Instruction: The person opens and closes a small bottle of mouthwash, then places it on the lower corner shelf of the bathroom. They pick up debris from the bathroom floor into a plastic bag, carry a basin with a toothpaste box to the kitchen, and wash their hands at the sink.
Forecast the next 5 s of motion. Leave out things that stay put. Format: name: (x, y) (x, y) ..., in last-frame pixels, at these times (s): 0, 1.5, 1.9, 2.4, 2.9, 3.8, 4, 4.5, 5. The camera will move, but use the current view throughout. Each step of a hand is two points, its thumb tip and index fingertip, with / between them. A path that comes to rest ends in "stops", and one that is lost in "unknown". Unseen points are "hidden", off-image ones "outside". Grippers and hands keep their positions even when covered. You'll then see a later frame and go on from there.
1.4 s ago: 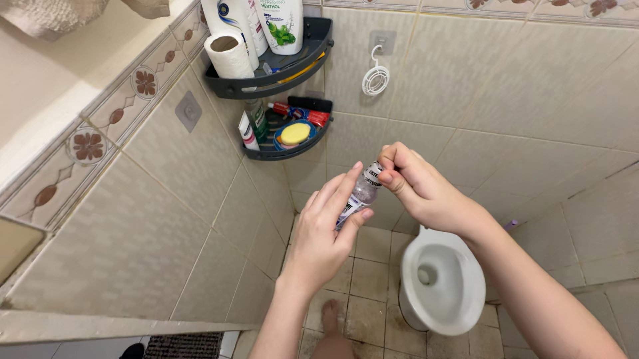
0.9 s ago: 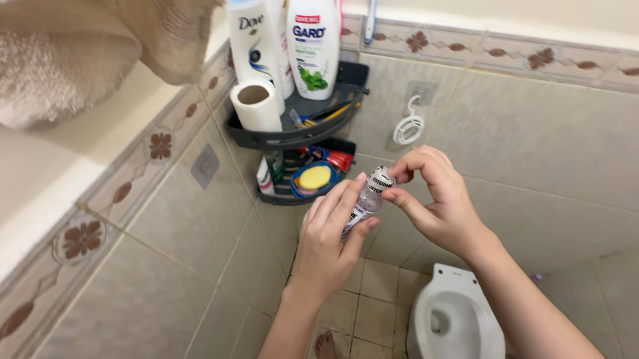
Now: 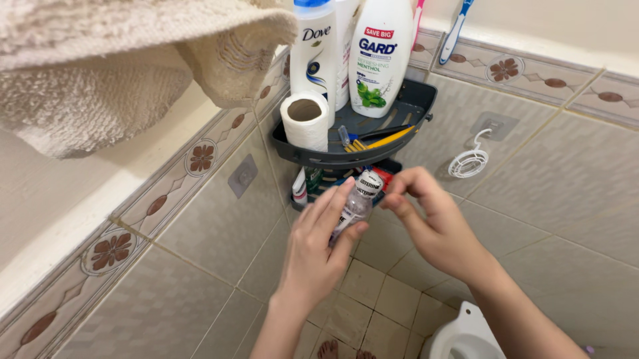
small purple Listerine mouthwash bottle: (355, 206) (344, 202) (338, 198) (348, 224) (356, 219) (364, 231) (366, 225) (358, 221) (357, 220)
left hand: (360, 224)/(349, 179) (349, 218)/(333, 178) (353, 209)/(301, 168) (317, 207)/(349, 200) (365, 227)/(344, 206) (386, 245)/(353, 216) (377, 238)/(355, 214) (364, 236)/(357, 218) (373, 231)/(348, 211)
right hand: (390, 199)/(394, 197) (380, 194)/(389, 193) (372, 196)/(378, 193) (358, 184)/(356, 169) (376, 197)/(392, 194) (408, 220)/(415, 208) (404, 222)/(406, 207) (396, 214)/(401, 216) (398, 209)/(404, 195)

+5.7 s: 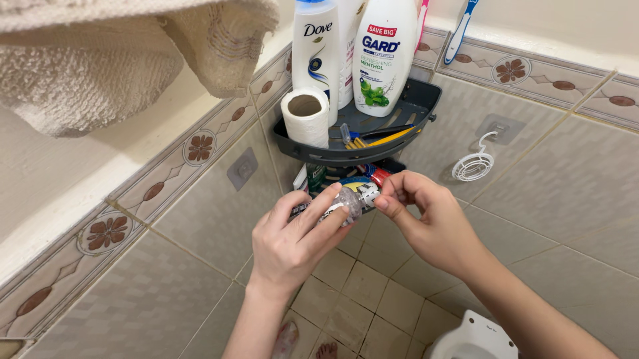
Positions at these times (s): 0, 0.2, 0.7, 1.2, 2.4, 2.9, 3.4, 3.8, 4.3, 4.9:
small purple Listerine mouthwash bottle: (338, 206) (337, 210) (329, 213) (331, 212) (326, 202) (333, 204) (345, 213) (306, 195) (321, 198) (318, 202)
left hand: (343, 220)/(341, 208) (342, 221)/(340, 209) (344, 221)/(326, 224) (341, 216)/(328, 221) (344, 208)/(317, 186) (346, 210)/(331, 194) (363, 221)/(340, 196) (330, 198)/(298, 174) (324, 208)/(323, 199) (315, 209)/(321, 183)
right hand: (380, 200)/(385, 204) (377, 201)/(383, 209) (382, 224)/(381, 207) (385, 220)/(390, 213) (383, 203)/(382, 164) (382, 188)/(387, 184) (389, 192)/(391, 185) (378, 220)/(382, 213) (379, 177)/(364, 183) (372, 186)/(369, 198)

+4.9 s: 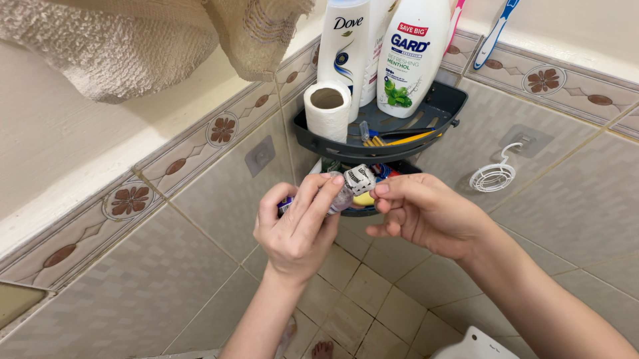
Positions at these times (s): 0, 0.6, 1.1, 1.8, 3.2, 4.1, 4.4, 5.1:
small purple Listerine mouthwash bottle: (332, 195) (331, 205) (325, 194) (322, 186) (331, 210) (336, 221) (337, 222) (351, 219)
left hand: (328, 202)/(337, 176) (332, 209)/(331, 183) (327, 199)/(322, 169) (318, 191)/(332, 164) (340, 216)/(335, 176) (356, 236)/(350, 190) (360, 238)/(354, 191) (363, 236)/(363, 191)
right hand: (386, 185)/(383, 196) (371, 195)/(374, 204) (369, 186)/(351, 195) (369, 181)/(372, 189) (366, 188)/(368, 182) (370, 205)/(361, 181) (375, 198)/(374, 189) (388, 201)/(397, 202)

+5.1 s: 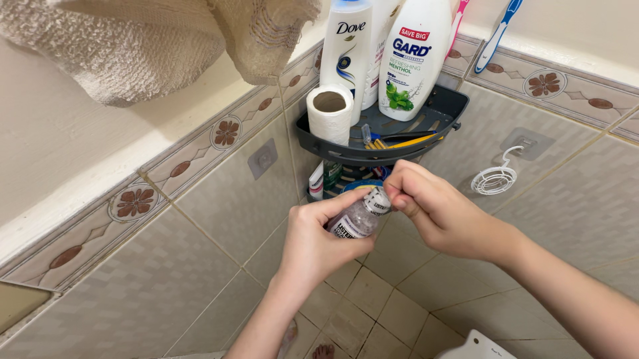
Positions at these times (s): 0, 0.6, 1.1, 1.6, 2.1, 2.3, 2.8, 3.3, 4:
small purple Listerine mouthwash bottle: (353, 221) (347, 201) (330, 189) (328, 183) (325, 181) (325, 181) (323, 178) (323, 178) (332, 200)
left hand: (365, 238)/(365, 194) (350, 202)/(354, 173) (355, 200)/(372, 175) (348, 197)/(367, 170) (343, 186)/(352, 158) (340, 186)/(354, 159) (340, 181)/(352, 153) (339, 179)/(352, 152) (350, 211)/(341, 167)
right hand: (390, 203)/(399, 205) (401, 187)/(383, 200) (400, 194)/(390, 202) (381, 175)/(380, 193) (384, 185)/(362, 199) (386, 181)/(373, 192) (384, 180)/(375, 192) (380, 177)/(386, 193) (370, 188)/(371, 208)

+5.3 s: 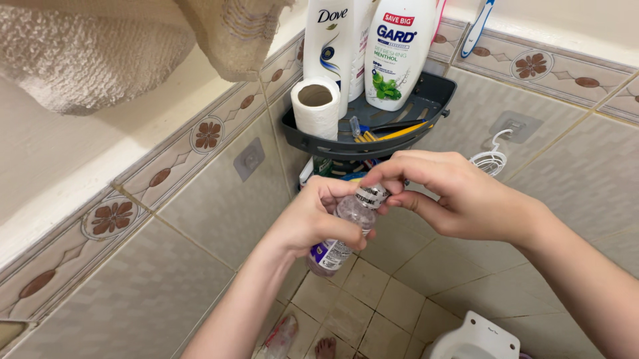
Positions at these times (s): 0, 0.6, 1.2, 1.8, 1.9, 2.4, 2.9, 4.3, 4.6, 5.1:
small purple Listerine mouthwash bottle: (344, 228) (349, 224) (347, 215) (358, 208) (358, 208) (366, 216) (321, 190) (411, 173) (404, 177) (390, 209)
left hand: (359, 240)/(381, 207) (354, 236)/(389, 205) (351, 231)/(388, 202) (368, 237)/(401, 208) (370, 238)/(401, 211) (376, 243)/(406, 223) (331, 196)/(365, 158) (364, 174)/(358, 169) (356, 169)/(354, 171) (340, 123)/(345, 129)
right hand: (397, 202)/(373, 185) (396, 198)/(397, 181) (406, 205)/(409, 191) (418, 202)/(414, 193) (426, 205)/(420, 197) (438, 212)/(436, 204) (453, 241)/(452, 232) (405, 186)/(415, 147) (410, 192)/(403, 153) (401, 218)/(385, 188)

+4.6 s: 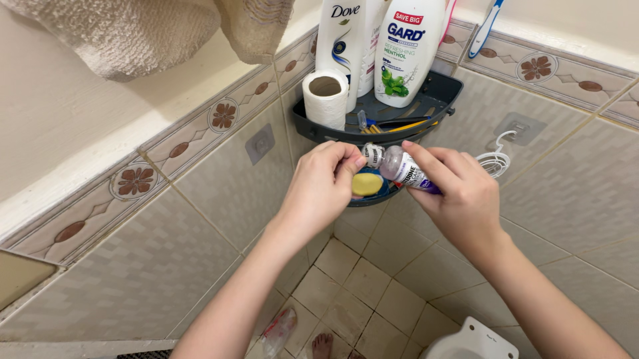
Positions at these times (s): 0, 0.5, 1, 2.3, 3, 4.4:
small purple Listerine mouthwash bottle: (404, 169) (391, 201) (414, 205) (403, 181) (399, 191) (362, 175)
left hand: (359, 158)/(357, 161) (347, 113)/(351, 121) (356, 178)/(365, 176) (363, 155)/(364, 150) (423, 201)/(415, 186) (376, 181)/(363, 147)
right hand: (411, 185)/(405, 145) (401, 211)/(387, 180) (397, 230)/(402, 184) (380, 194)/(391, 165) (428, 213)/(392, 222) (407, 167)/(408, 177)

